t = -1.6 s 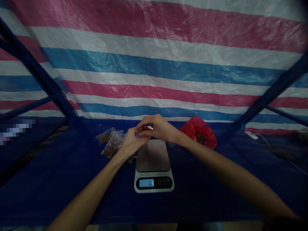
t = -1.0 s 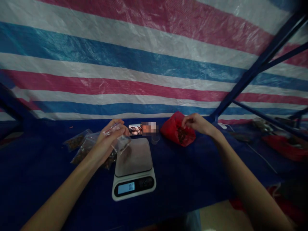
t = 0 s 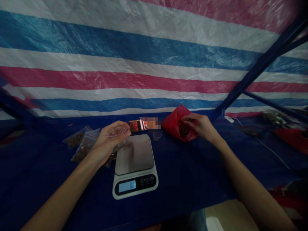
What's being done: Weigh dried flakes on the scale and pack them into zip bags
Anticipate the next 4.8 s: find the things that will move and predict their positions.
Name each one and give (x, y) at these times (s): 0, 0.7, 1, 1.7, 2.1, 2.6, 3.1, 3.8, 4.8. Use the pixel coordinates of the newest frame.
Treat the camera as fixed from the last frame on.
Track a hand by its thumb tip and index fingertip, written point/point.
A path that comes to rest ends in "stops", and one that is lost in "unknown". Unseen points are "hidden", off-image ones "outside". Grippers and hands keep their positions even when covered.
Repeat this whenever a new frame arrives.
clear zip bag with a few flakes: (120, 138) (121, 144) (121, 143) (124, 141) (124, 140) (124, 143) (125, 145) (120, 147) (117, 144)
left hand: (132, 133)/(128, 130) (137, 139)/(136, 129) (136, 138)/(134, 133) (135, 134)/(132, 133) (135, 135)/(133, 134) (136, 137)/(132, 135) (139, 142)/(136, 138) (136, 141)/(134, 134) (131, 134)/(128, 131)
right hand: (185, 121)/(181, 120) (119, 138)/(111, 136) (114, 138)/(105, 139) (191, 129)/(182, 127) (186, 130)/(180, 128) (184, 120)/(183, 119) (143, 125)/(142, 119) (113, 138)/(112, 133) (129, 118)/(122, 118)

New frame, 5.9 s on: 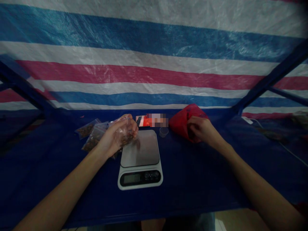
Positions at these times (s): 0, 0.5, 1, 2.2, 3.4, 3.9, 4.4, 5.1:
clear zip bag with a few flakes: (126, 130) (163, 114) (204, 109) (116, 125) (117, 127) hidden hidden (118, 126)
red plastic bag of dried flakes: (187, 123) (196, 125) (212, 129) (191, 122) stops
left hand: (130, 119)/(131, 120) (173, 120)/(172, 114) (228, 106)/(230, 95) (122, 122)/(121, 124) (120, 124)/(120, 126) unknown
right hand: (193, 125)/(186, 127) (205, 118)/(197, 117) (216, 116)/(209, 114) (188, 127)/(182, 126) (169, 121)/(165, 119) (170, 153)/(169, 156) (195, 124)/(187, 124) (192, 114)/(187, 114)

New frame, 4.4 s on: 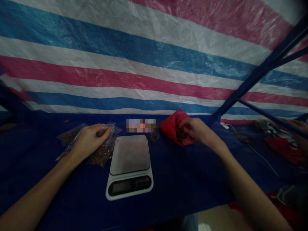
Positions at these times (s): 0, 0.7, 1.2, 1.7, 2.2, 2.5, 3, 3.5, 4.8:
right hand: (182, 129)/(176, 129) (180, 120)/(176, 120) (154, 134)/(150, 133) (181, 125)/(177, 126) (181, 136)/(177, 133) (183, 139)/(179, 139) (175, 126)/(173, 126) (154, 133)/(153, 133) (154, 148)/(152, 147)

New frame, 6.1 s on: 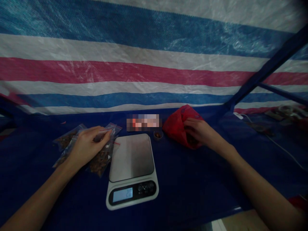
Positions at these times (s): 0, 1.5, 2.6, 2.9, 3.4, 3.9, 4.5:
right hand: (186, 128)/(182, 131) (153, 134)/(153, 134) (181, 132)/(173, 133) (178, 134)/(173, 136) (179, 138)/(174, 140) (180, 137)/(169, 138) (184, 126)/(179, 128)

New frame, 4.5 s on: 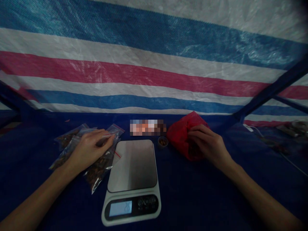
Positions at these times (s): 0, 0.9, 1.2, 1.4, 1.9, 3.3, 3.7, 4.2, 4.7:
right hand: (192, 135)/(186, 137) (170, 134)/(168, 135) (161, 140)/(157, 144) (161, 142)/(157, 146) (169, 137)/(159, 141) (183, 139)/(168, 140) (174, 192)/(160, 201) outside (177, 228)/outside

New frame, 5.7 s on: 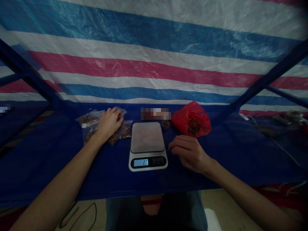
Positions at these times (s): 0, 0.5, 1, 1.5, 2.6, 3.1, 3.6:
clear zip bag with a few flakes: (118, 114) (115, 110) (114, 111) (115, 111) (123, 116) (134, 120) (135, 122)
small clear plastic cup: (166, 124) (166, 124) (166, 124) (166, 124) (150, 135) stops
left hand: (121, 116)/(121, 117) (123, 119)/(122, 118) (122, 119)/(121, 118) (123, 119)/(121, 118) (124, 116)/(124, 117) (138, 119)/(134, 122) (136, 120)/(135, 124)
right hand: (178, 148)/(173, 158) (179, 133)/(175, 143) (173, 160)/(173, 169) (179, 148)/(176, 158) (151, 141)/(151, 117) (169, 123)/(165, 117) (141, 122)/(136, 123)

